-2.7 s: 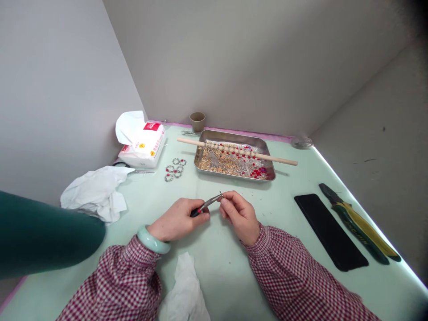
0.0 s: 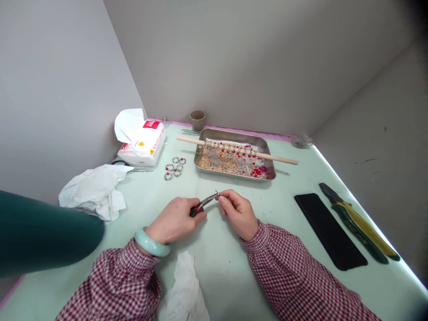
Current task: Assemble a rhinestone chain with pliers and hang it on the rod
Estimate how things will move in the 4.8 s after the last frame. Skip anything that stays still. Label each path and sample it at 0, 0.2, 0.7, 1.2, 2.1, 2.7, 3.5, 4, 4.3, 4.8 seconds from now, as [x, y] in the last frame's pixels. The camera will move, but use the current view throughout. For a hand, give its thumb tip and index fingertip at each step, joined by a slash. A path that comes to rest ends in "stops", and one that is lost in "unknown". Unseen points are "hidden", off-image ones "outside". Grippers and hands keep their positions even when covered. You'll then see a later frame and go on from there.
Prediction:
left hand: [205, 213]/[197, 219] [204, 213]/[196, 220] [204, 213]/[195, 219] [206, 215]/[198, 223] [206, 217]/[199, 225] [199, 216]/[192, 224] [205, 216]/[197, 225] [205, 216]/[197, 224] [204, 217]/[197, 226] [203, 219]/[195, 229]

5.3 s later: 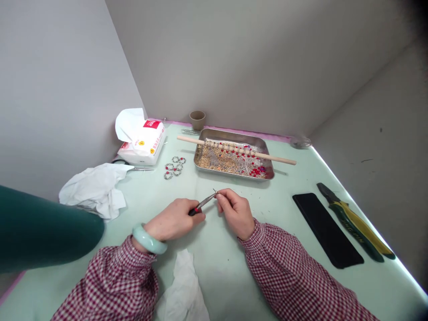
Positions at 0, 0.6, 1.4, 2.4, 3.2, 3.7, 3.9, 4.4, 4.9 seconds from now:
small black and red needle-nose pliers: [201, 203] [192, 187] [195, 188] [205, 201] [202, 196] [200, 191] [197, 189] [197, 190] [205, 198]
short rhinestone chain: [216, 192] [207, 199] [210, 199] [218, 203] [216, 200] [213, 205] [210, 202] [210, 199] [219, 193]
left hand: [204, 214]/[196, 221] [204, 193]/[200, 201] [206, 195]/[201, 205] [214, 214]/[211, 218] [211, 208]/[209, 213] [210, 200]/[208, 205] [208, 200]/[209, 197] [205, 200]/[207, 200] [206, 206]/[203, 211]
right hand: [219, 196]/[215, 199] [213, 204]/[210, 203] [220, 198]/[216, 202] [225, 191]/[219, 201] [224, 191]/[217, 200] [219, 198]/[218, 205] [211, 209]/[211, 212] [213, 205]/[212, 208] [218, 200]/[218, 204]

